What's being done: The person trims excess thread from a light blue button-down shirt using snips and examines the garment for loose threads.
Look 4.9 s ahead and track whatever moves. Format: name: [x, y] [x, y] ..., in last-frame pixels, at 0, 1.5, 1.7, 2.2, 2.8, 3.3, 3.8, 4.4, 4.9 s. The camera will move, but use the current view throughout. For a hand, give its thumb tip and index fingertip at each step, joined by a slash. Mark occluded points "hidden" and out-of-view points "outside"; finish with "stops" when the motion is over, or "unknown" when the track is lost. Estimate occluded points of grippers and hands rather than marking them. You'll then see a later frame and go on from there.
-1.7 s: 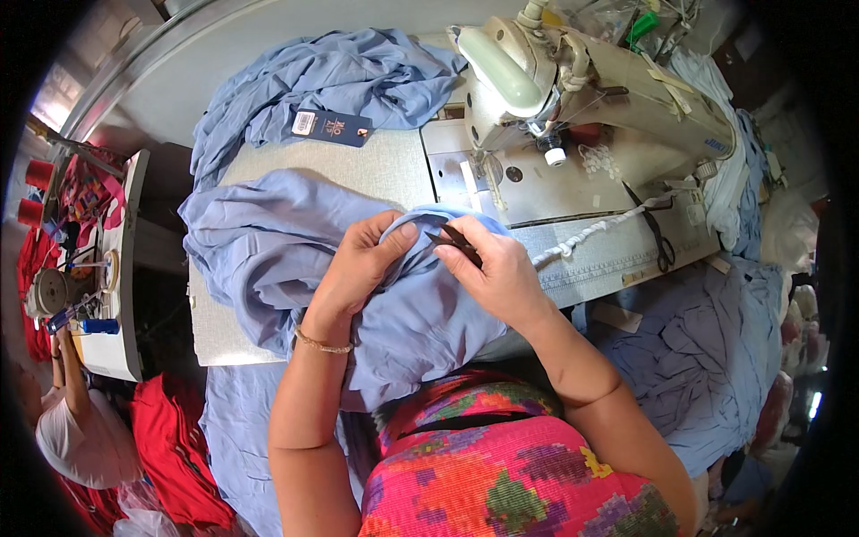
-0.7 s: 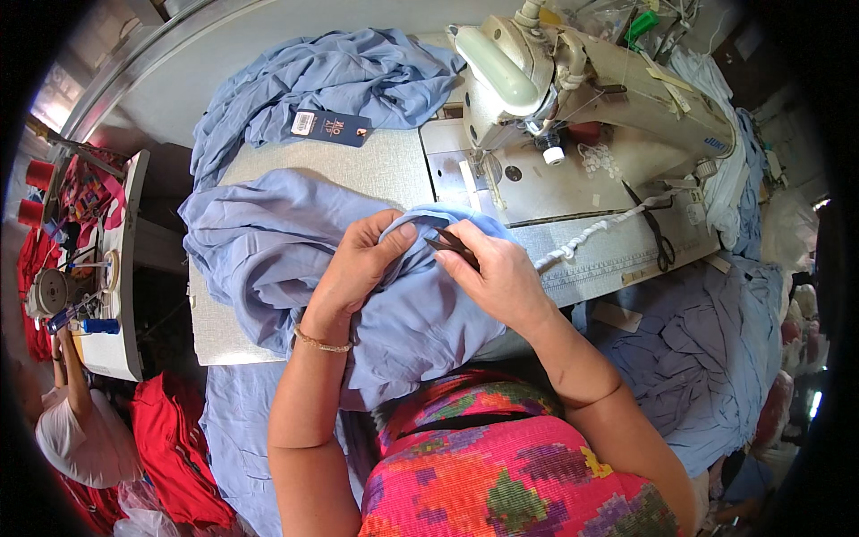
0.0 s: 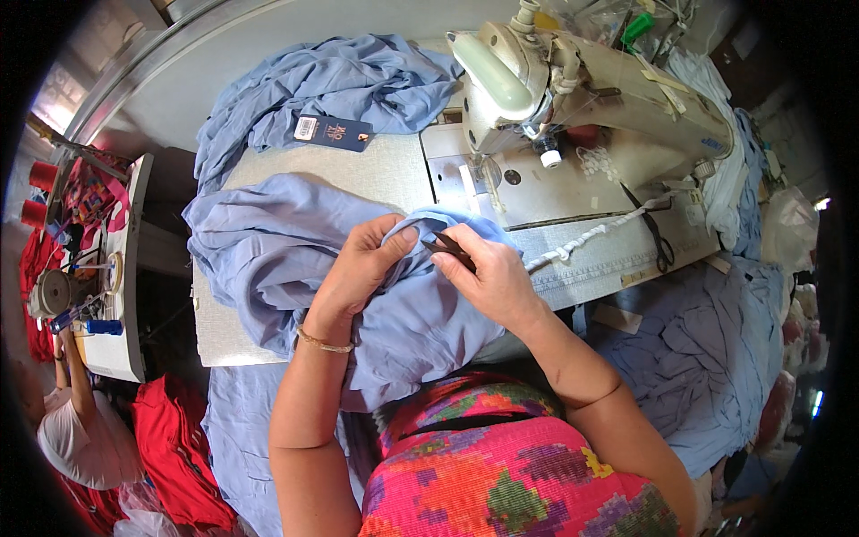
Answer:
black thread snips on a white cord: [456, 252] [456, 260] [456, 261] [470, 250] [485, 275] [479, 268] [478, 266] [480, 264] [469, 263]
left hand: [415, 235]/[423, 242] [412, 231]/[418, 250] [416, 233]/[422, 248] [416, 232]/[422, 247] [431, 300]/[447, 276] [427, 285]/[426, 274] [422, 275]/[423, 269] [428, 288]/[427, 284] [423, 286]/[419, 271]
right hand: [438, 258]/[445, 242] [440, 255]/[442, 245] [440, 259]/[445, 247] [446, 244]/[457, 242] [457, 269]/[449, 280] [446, 264]/[451, 281] [444, 267]/[442, 278] [448, 265]/[451, 267] [437, 270]/[437, 256]

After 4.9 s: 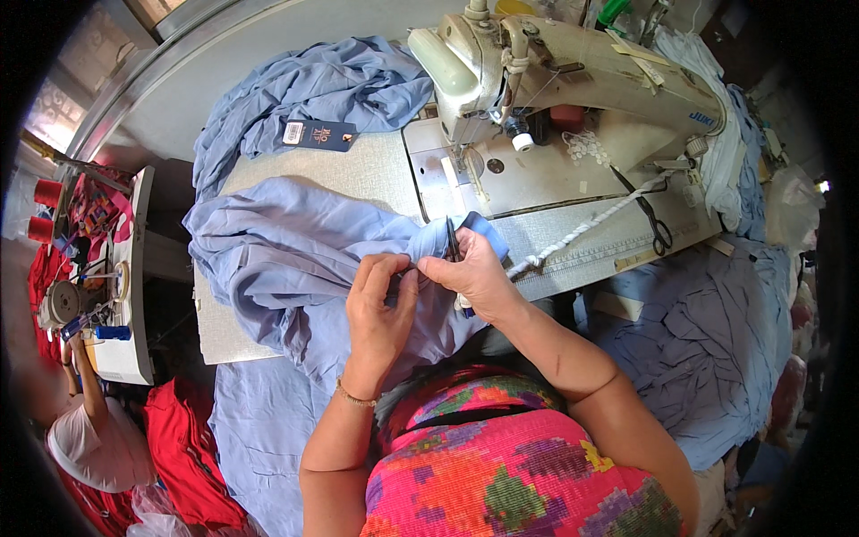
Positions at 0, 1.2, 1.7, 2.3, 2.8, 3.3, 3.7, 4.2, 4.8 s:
black thread snips on a white cord: [455, 252] [470, 254] [466, 263] [463, 261] [473, 252] [477, 263] [474, 281] [495, 262] [559, 196]
left hand: [410, 277]/[404, 262] [416, 283]/[410, 281] [415, 271]/[410, 265] [422, 282]/[416, 279] [385, 274]/[378, 264] [410, 271]/[404, 270] [406, 282]/[403, 280] [406, 275]/[396, 239] [402, 225]/[399, 231]
right hand: [422, 261]/[423, 247] [433, 258]/[445, 252] [433, 271]/[429, 262] [432, 263]/[429, 256] [440, 255]/[445, 257] [445, 263]/[449, 264] [448, 291]/[446, 282] [460, 272]/[448, 245] [435, 235]/[410, 189]

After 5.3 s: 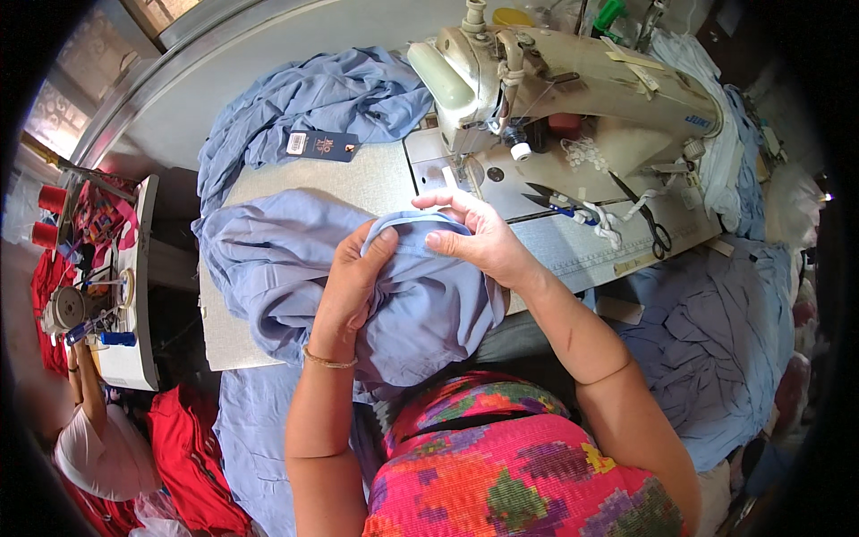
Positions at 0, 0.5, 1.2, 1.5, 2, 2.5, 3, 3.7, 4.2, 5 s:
left hand: [392, 232]/[406, 225] [405, 263]/[415, 243] [416, 270]/[420, 248] [417, 271]/[421, 251] [408, 266]/[416, 248] [411, 265]/[417, 250] [396, 243]/[408, 243] [393, 219]/[413, 243] [360, 223]/[379, 245] [359, 220]/[349, 203]
right hand: [431, 239]/[416, 207] [438, 239]/[430, 230] [430, 262]/[430, 252] [435, 259]/[435, 255] [428, 258]/[430, 251] [432, 259]/[434, 255] [444, 277]/[444, 270] [457, 257]/[460, 256] [493, 229]/[495, 213] [426, 233]/[417, 223]

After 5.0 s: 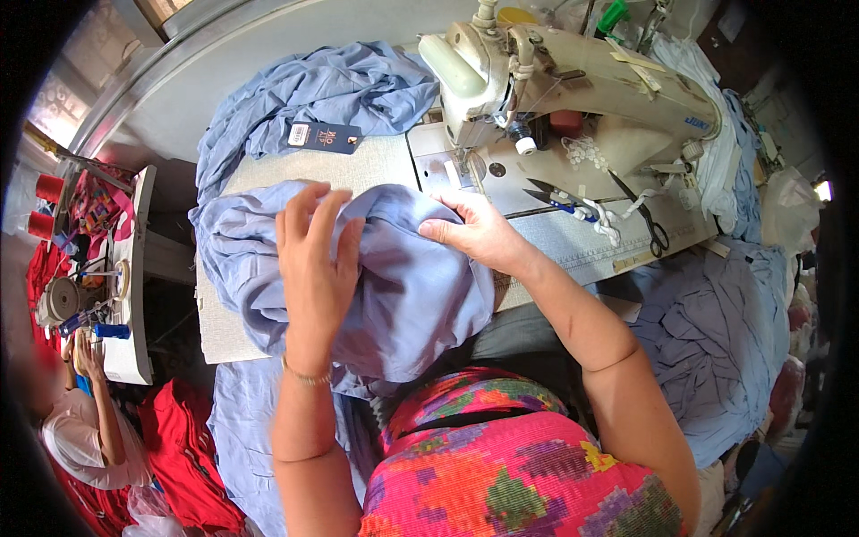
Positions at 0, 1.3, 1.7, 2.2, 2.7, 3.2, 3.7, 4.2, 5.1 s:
left hand: [359, 212]/[349, 194] [419, 249]/[417, 230] [422, 253]/[419, 236] [422, 254]/[419, 239] [413, 248]/[410, 238] [426, 251]/[419, 235] [428, 254]/[421, 240] [409, 248]/[405, 237] [411, 247]/[411, 235]
right hand: [424, 227]/[416, 217] [435, 245]/[427, 224] [439, 245]/[425, 226] [442, 251]/[445, 244] [459, 246]/[459, 245] [461, 236]/[457, 219] [451, 255]/[458, 249] [464, 247]/[457, 242] [438, 234]/[430, 232]

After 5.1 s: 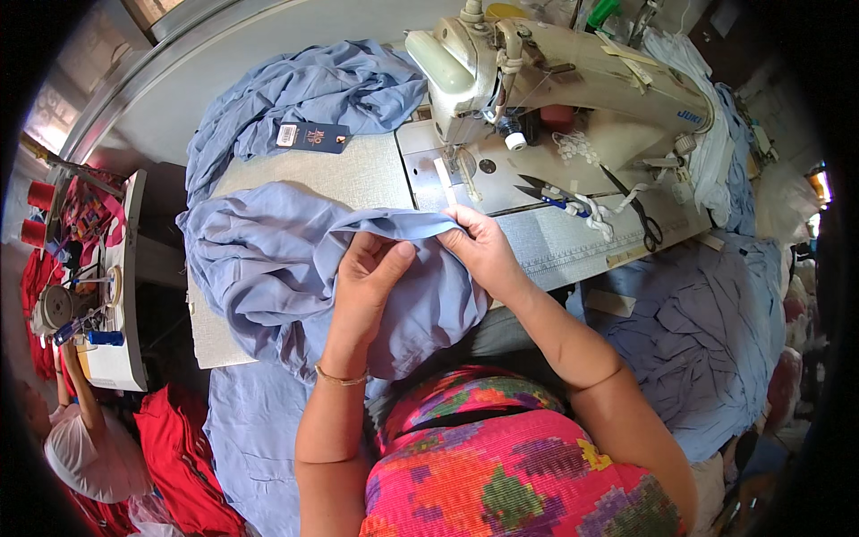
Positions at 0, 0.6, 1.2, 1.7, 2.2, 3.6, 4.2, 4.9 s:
left hand: [406, 245]/[405, 232] [428, 249]/[411, 229] [424, 249]/[405, 226] [423, 249]/[405, 226] [424, 258]/[421, 246] [419, 265]/[413, 263] [441, 276]/[424, 254] [419, 282]/[419, 275]
right hand: [433, 231]/[425, 229] [441, 223]/[432, 230] [434, 249]/[426, 217] [437, 246]/[426, 219] [440, 243]/[429, 215] [441, 253]/[434, 219] [444, 238]/[440, 206] [440, 242]/[431, 215]

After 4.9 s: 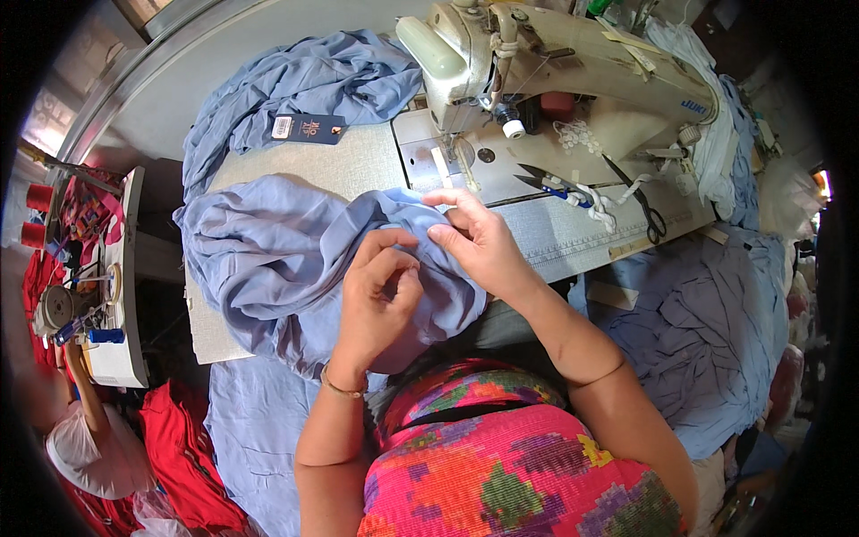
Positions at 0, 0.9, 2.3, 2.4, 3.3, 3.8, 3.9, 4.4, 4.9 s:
left hand: [415, 274]/[415, 267] [456, 267]/[460, 252] [421, 244]/[424, 235] [421, 247]/[426, 238] [426, 254]/[432, 248] stops
right hand: [436, 233]/[427, 205] [446, 234]/[441, 214] [441, 246]/[442, 230] [438, 246]/[437, 228] [446, 237]/[445, 228] [455, 239]/[454, 228] [481, 208]/[481, 196] [447, 246]/[448, 240] [450, 251]/[451, 243]

